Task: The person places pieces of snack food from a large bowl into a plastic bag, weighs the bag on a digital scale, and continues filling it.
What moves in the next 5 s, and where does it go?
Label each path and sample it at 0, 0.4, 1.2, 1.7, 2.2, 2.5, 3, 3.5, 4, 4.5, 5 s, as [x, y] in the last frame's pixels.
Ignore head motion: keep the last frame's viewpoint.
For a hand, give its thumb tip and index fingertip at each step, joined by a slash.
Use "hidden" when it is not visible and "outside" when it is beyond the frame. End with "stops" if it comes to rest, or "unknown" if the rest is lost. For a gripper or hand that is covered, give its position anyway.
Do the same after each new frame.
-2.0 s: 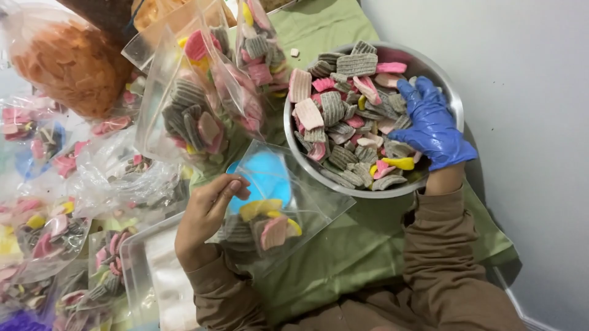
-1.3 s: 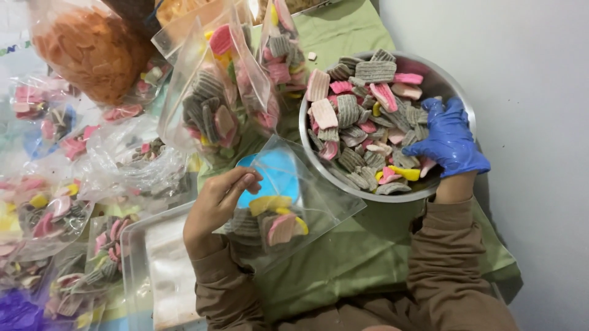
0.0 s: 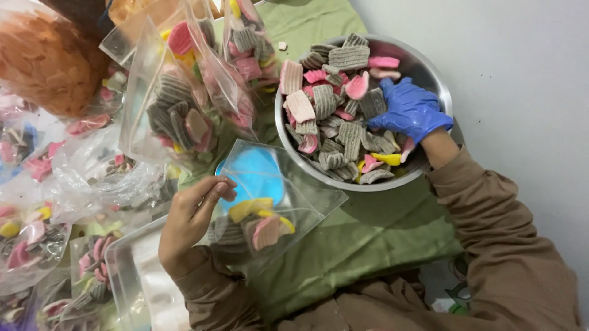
bunch of grey ridged crackers: [373, 103] [400, 93] [352, 147] [330, 143] [271, 198] [281, 201] [269, 211] [267, 217] [268, 216] [268, 220] [263, 220]
left hand: [224, 184]/[237, 186] [221, 186]/[234, 189] [221, 188]/[233, 191] [220, 187]/[233, 190] [224, 191]/[235, 192] [228, 191]/[240, 192] [234, 190]/[246, 192] [235, 192]/[247, 193] [238, 193]/[249, 196] [240, 193]/[249, 194] [234, 192]/[242, 193]
right hand: [365, 127]/[387, 95] [378, 121]/[385, 101] [355, 165]/[349, 134] [307, 169]/[327, 128] [295, 197]/[276, 177] [303, 194]/[293, 171] [293, 191]/[295, 180] [291, 205]/[302, 192] [291, 214]/[275, 192] [279, 216]/[286, 203] [341, 147]/[333, 132]

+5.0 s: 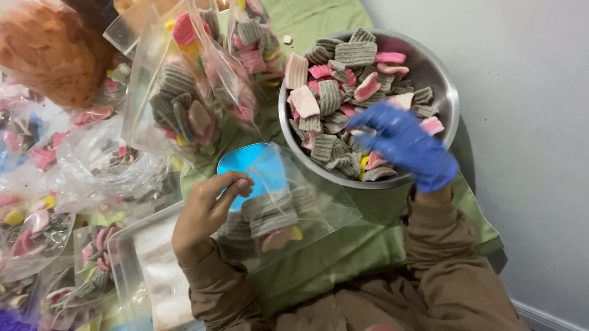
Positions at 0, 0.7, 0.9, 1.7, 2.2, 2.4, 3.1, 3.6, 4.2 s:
clear plastic zip bag of snacks: [278, 210] [276, 207] [274, 207] [272, 208] [280, 204] [279, 204] [279, 201] [271, 200] [270, 200]
pale pink and white crackers: [399, 101] [384, 116] [393, 105] [273, 206] [275, 194] [280, 190] [280, 186] [271, 190] [269, 191]
left hand: [243, 183]/[251, 185] [243, 182]/[252, 185] [241, 182]/[248, 185] [241, 183]/[249, 184] [242, 180]/[250, 179] [240, 178]/[247, 180] [239, 175]/[246, 178] [230, 175]/[237, 181] [230, 175]/[237, 181]
right hand: [352, 140]/[344, 125] [387, 116]/[386, 97] [399, 110]/[399, 96] [302, 198]/[284, 202] [302, 197]/[283, 192] [350, 137]/[337, 126] [378, 132]/[379, 114] [376, 136]/[368, 109] [379, 130]/[370, 116]

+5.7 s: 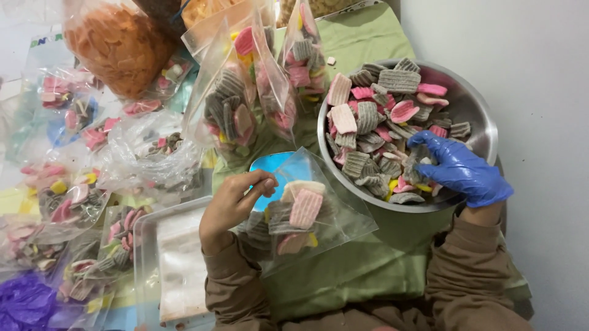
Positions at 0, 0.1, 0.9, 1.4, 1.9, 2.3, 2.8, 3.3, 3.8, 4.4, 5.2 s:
clear plastic zip bag of snacks: [300, 213] [299, 212] [298, 210] [289, 207] [287, 208] [293, 213] [266, 188] [282, 147] [307, 186] [325, 163] [317, 185]
pale pink and white crackers: [306, 204] [304, 204] [303, 202] [294, 198] [289, 197] hidden hidden hidden hidden hidden hidden
bunch of grey and yellow crackers: [420, 164] [421, 163] [353, 155] [326, 199] [303, 198] [306, 199] [267, 186] hidden hidden hidden hidden
left hand: [269, 182]/[274, 189] [268, 182]/[272, 188] [267, 180]/[275, 186] [260, 176]/[266, 182] [273, 179]/[276, 174] [281, 173]/[287, 185] [202, 172]/[213, 181] [240, 141]/[264, 139] [256, 143]/[263, 133] [297, 198]/[292, 127] [311, 204]/[306, 166]
right hand: [419, 168]/[408, 143] [417, 168]/[411, 147] [348, 159]/[368, 132] [332, 190]/[313, 172] [318, 200]/[318, 197] [321, 207]/[315, 192] [339, 166]/[332, 145] [326, 173]/[325, 142] [320, 172]/[324, 142] [374, 184]/[357, 171] [323, 230]/[330, 153]

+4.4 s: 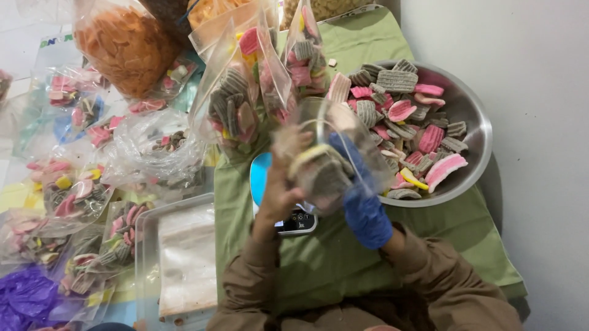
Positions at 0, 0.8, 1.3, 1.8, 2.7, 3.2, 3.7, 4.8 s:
clear plastic zip bag of snacks: [327, 165] [319, 186] [314, 193] [313, 211] [318, 212] [310, 202] [319, 207] [318, 219]
pale pink and white crackers: hidden hidden [312, 202] [311, 224] [320, 223] [312, 205] [334, 215] [324, 228]
few grey ridged crackers: hidden hidden hidden hidden [402, 166] [357, 169] [356, 187] hidden
left hand: [299, 198]/[295, 129] [313, 205]/[308, 167] [282, 165]/[292, 176] [299, 186]/[304, 194] [310, 188]/[320, 185] [299, 169]/[305, 170] [321, 192]/[321, 183] [315, 189]/[323, 183]
right hand: [375, 187]/[358, 174] [324, 230]/[332, 156] [336, 161]/[329, 153] [366, 193]/[364, 180] [421, 165]/[426, 157] [363, 195]/[371, 140] [375, 198]/[375, 194] [351, 215]/[345, 199]

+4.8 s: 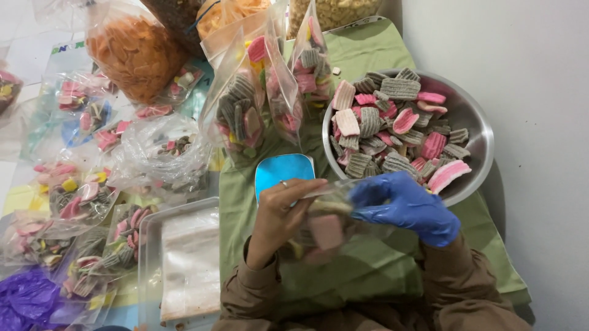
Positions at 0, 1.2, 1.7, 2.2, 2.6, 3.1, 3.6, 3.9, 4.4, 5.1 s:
clear plastic zip bag of snacks: [320, 221] [280, 195] [286, 199] [310, 218] [318, 213] [316, 220] [314, 213] [316, 209] [317, 213] [312, 212]
pale pink and white crackers: [326, 230] [285, 203] [292, 211] [312, 229] [318, 221] [316, 219] [311, 213] [314, 209] [315, 214] [311, 215]
left hand: [317, 191]/[325, 185] [255, 162]/[266, 164] [268, 168]/[277, 170] [314, 194]/[311, 160] [323, 246]/[314, 171] [298, 206]/[300, 198] [291, 204]/[288, 194] [296, 198]/[292, 190] stops
right hand: [352, 217]/[347, 202] [341, 174]/[343, 147] [338, 189]/[336, 176] [333, 211]/[314, 196] [338, 184]/[322, 185] [387, 161]/[370, 156] [410, 162]/[413, 138] [399, 148]/[400, 131] [389, 149]/[394, 136] [411, 140]/[409, 133]

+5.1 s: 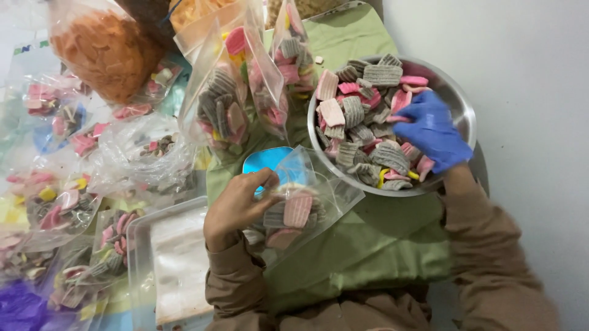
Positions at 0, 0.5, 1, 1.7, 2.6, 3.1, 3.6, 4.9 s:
small pink cracker: [399, 119] [340, 157] [319, 182] [318, 181] [314, 184] [319, 182] [319, 180] [318, 176]
small grey cracker: hidden hidden hidden [363, 125] [326, 155] hidden hidden hidden
whitish ridged cracker: hidden hidden hidden [366, 137] [366, 137] [366, 137] [362, 132] [395, 108]
right hand: [393, 127]/[392, 121] [337, 171]/[335, 156] [365, 140]/[354, 126] [363, 131]/[361, 122] [335, 167]/[335, 158] [373, 136]/[388, 129] [361, 142]/[371, 128] [386, 118]/[390, 112]

